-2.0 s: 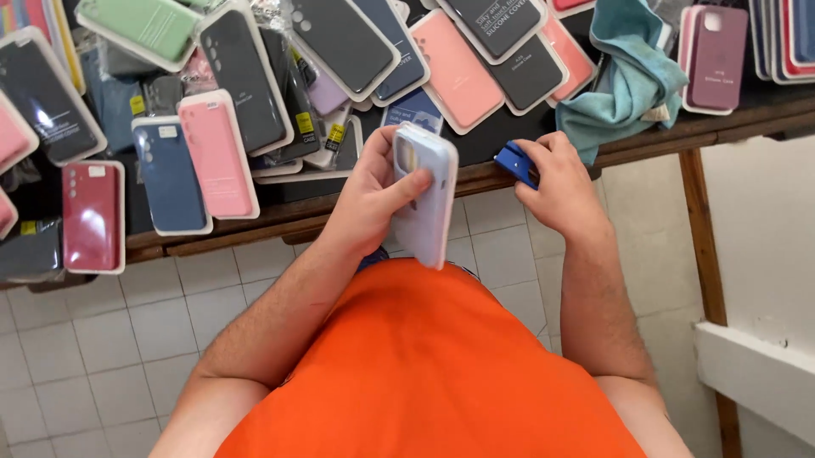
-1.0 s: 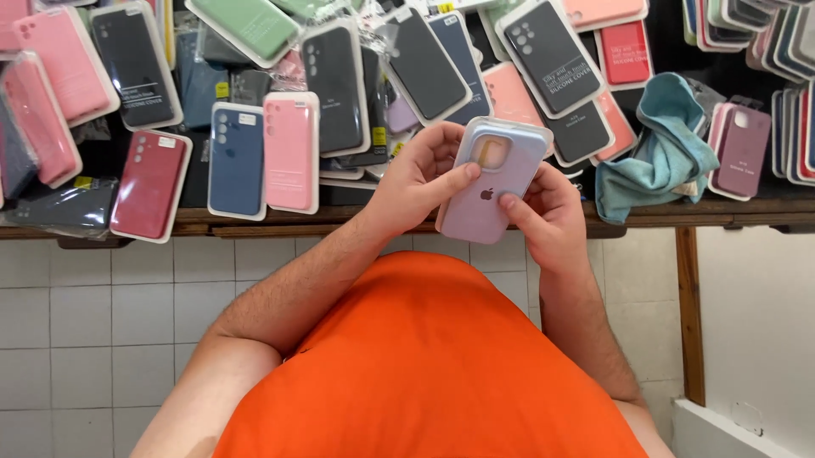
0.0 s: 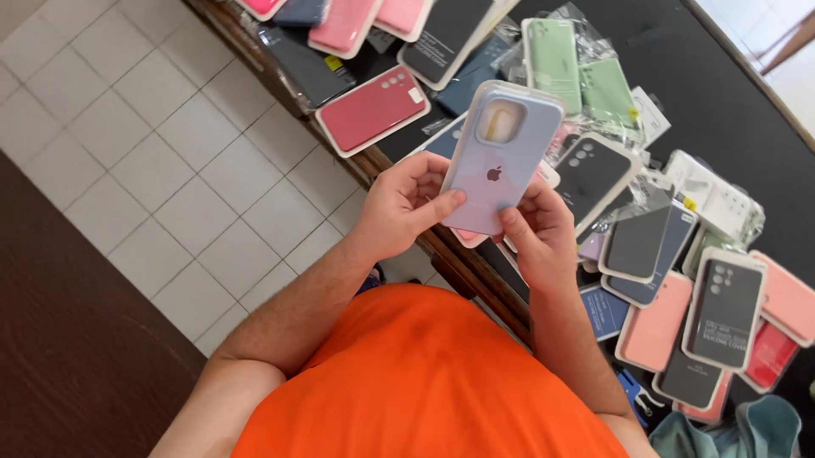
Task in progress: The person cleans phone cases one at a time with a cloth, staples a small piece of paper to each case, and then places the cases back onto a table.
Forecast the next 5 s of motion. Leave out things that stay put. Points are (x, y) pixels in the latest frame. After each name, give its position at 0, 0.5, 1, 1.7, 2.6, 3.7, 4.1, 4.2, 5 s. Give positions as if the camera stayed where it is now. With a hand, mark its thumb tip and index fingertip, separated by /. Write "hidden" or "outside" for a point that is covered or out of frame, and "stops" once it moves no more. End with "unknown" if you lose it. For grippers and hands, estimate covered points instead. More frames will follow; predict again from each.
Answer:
light blue phone case: (502, 160) (268, 106) (143, 69) outside outside (179, 279) (352, 360) (384, 395) outside
left hand: (461, 196)/(462, 178) (230, 160)/(232, 142) (110, 113)/(113, 102) outside outside (122, 240)/(151, 245) (322, 339)/(336, 340) (366, 374)/(375, 373) outside
right hand: (501, 210)/(501, 200) (325, 167)/(326, 158) (216, 114)/(214, 107) outside outside (143, 292)/(168, 295) (306, 366)/(328, 371) (336, 394)/(359, 401) outside

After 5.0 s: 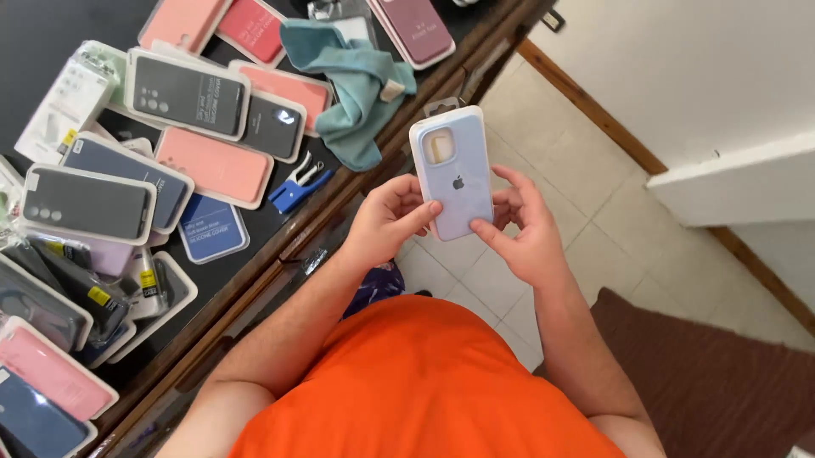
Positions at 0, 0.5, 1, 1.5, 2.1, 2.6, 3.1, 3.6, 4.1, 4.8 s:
light blue phone case: (453, 173) (436, 17) (417, 3) (329, 81) (308, 96) (311, 47) (339, 29) (344, 33) (270, 20) (377, 39)
teal cloth: (350, 89) (350, 89) (350, 89) (350, 89) outside (337, 51) outside outside (407, 91) (417, 31)
left hand: (439, 210)/(438, 204) (432, 40)/(427, 44) (422, 22)/(419, 30) (320, 100)/(325, 30) (230, 90)/(274, 31) (243, 38)/outside outside outside (179, 24)/outside (308, 15)/outside
right hand: (470, 230)/(496, 173) (450, 100)/(473, 13) (457, 38)/outside (392, 56)/(371, 49) outside (379, 101)/(343, 71) (362, 32)/outside (352, 28)/outside (444, 66)/(415, 83) (410, 35)/(394, 32)

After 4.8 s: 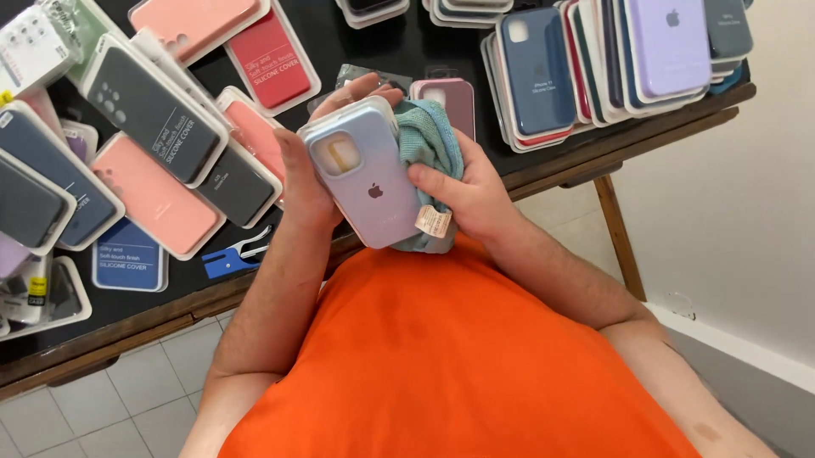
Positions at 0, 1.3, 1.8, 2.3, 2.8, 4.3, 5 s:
light blue phone case: (365, 176) (193, 124) (266, 61) (246, 67) (228, 74) (168, 73) (168, 73)
teal cloth: (430, 159) (334, 195) (385, 210) (394, 200) (393, 201) (391, 187) (372, 184)
left hand: (279, 137)/(373, 84) (250, 58)/(342, 19) outside/(331, 1) unknown
right hand: (417, 166)/(413, 133) (407, 199)/(389, 181) (431, 192)/(413, 179) (439, 185)/(427, 174) (436, 189)/(423, 177) (442, 169)/(428, 156) (431, 133)/(421, 141)

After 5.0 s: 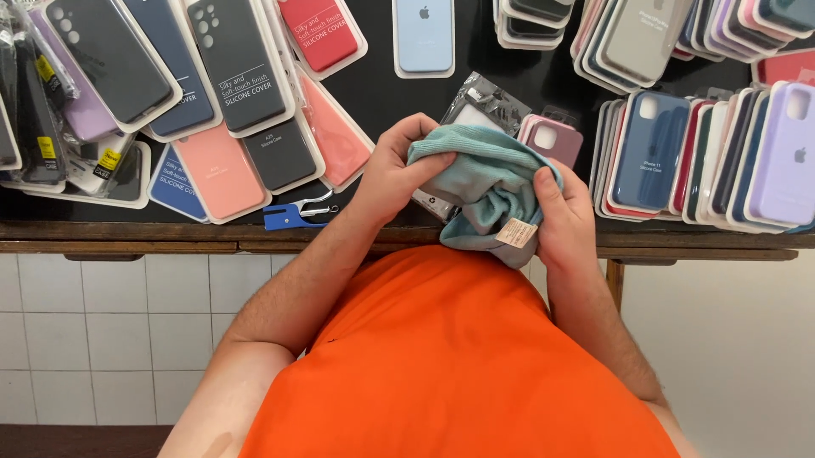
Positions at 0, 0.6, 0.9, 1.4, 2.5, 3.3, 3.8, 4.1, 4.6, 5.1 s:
teal cloth: (490, 188) (469, 190) (477, 195) (451, 212) (517, 188) (484, 139) (481, 137) (476, 137) (474, 159) (470, 168)
dark gray phone case: hidden outside outside (476, 121) (436, 152) (448, 179) (442, 194) (446, 193) (477, 153) (488, 133)
left hand: (451, 152)/(445, 145) (428, 140)/(452, 143) (450, 153)/(460, 177) (432, 155)/(456, 100) (394, 124)/(478, 94) (425, 126)/(514, 104) (424, 138)/(525, 129) (435, 137)/(523, 118) (450, 109)/(527, 118) (452, 94)/(533, 98)
right hand: (538, 162)/(521, 165) outside outside (458, 213)/(532, 104) (524, 186)/(552, 179) (432, 253)/(467, 144) (413, 269)/(452, 142) (425, 260)/(457, 141) (428, 277)/(454, 160) (433, 279)/(451, 171)

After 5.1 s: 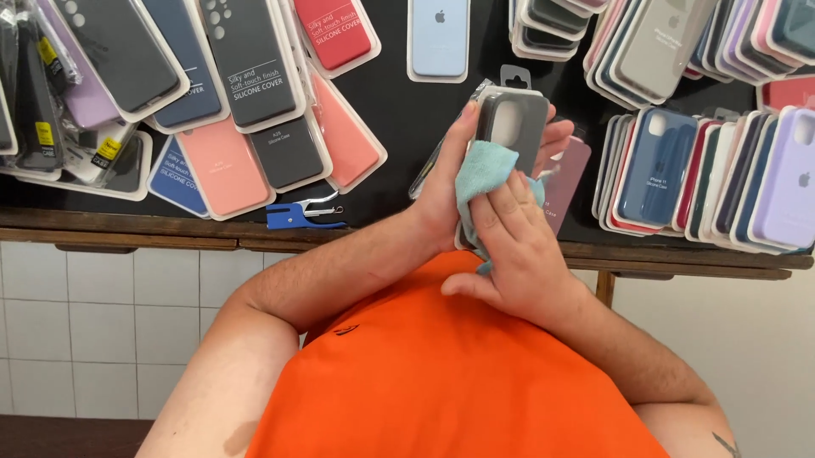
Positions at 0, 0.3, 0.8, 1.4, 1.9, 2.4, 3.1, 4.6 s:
teal cloth: (486, 181) (493, 181) (486, 183) (542, 162) (537, 174) (494, 165) (488, 245) (481, 246)
dark gray phone case: (507, 146) (507, 123) (511, 139) (502, 202) (499, 205) (509, 143) (400, 86) (438, 95)
left hand: (473, 105)/(554, 114) (474, 76)/(563, 75) (476, 103)/(561, 98) (500, 158)/(550, 118) (498, 159)/(546, 139) (470, 96)/(556, 100) (366, 41)/(407, 22) (437, 61)/(440, 51)
right hand: (443, 290)/(467, 181) (447, 296)/(469, 178) (441, 290)/(465, 193) (483, 251)/(557, 122) (492, 233)/(549, 133) (442, 268)/(481, 152) (488, 212)/(487, 215) (475, 213)/(476, 223)

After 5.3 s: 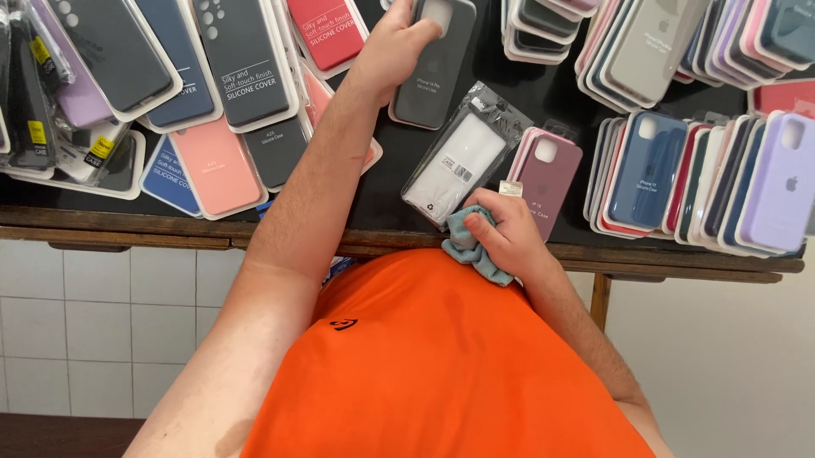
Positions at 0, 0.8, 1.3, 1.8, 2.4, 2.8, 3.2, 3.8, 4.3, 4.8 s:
teal cloth: (471, 244) (476, 254) (477, 248) (478, 247) (535, 213) (469, 178) (463, 187) (489, 170) (453, 245) (483, 261)
dark gray phone case: (434, 64) (405, 129) (413, 110) (413, 110) (413, 110) (413, 110) (413, 110) (413, 110) hidden hidden
mauve phone case: hidden hidden hidden hidden (433, 148) (461, 145) (468, 141) (466, 149) (431, 123) (428, 123)
white case in plastic bag: (466, 155) (468, 172) (471, 171) (482, 177) stops
left hand: (431, 30)/outside (403, 84)/(397, 64) (474, 42)/(455, 19) outside (435, 202)/(470, 174) (428, 145)/(510, 163) (423, 145)/(513, 154) (443, 158)/(503, 117) (360, 75)/(466, 62) (362, 62)/(475, 68)
right hand: (467, 213)/(467, 222) (438, 228)/(457, 184) (449, 226)/(459, 205) (458, 231)/(467, 212) (565, 220)/(578, 162) (430, 242)/(454, 179) (416, 291)/(460, 178) (420, 299)/(491, 148) (469, 243)/(443, 211) (491, 237)/(479, 208)

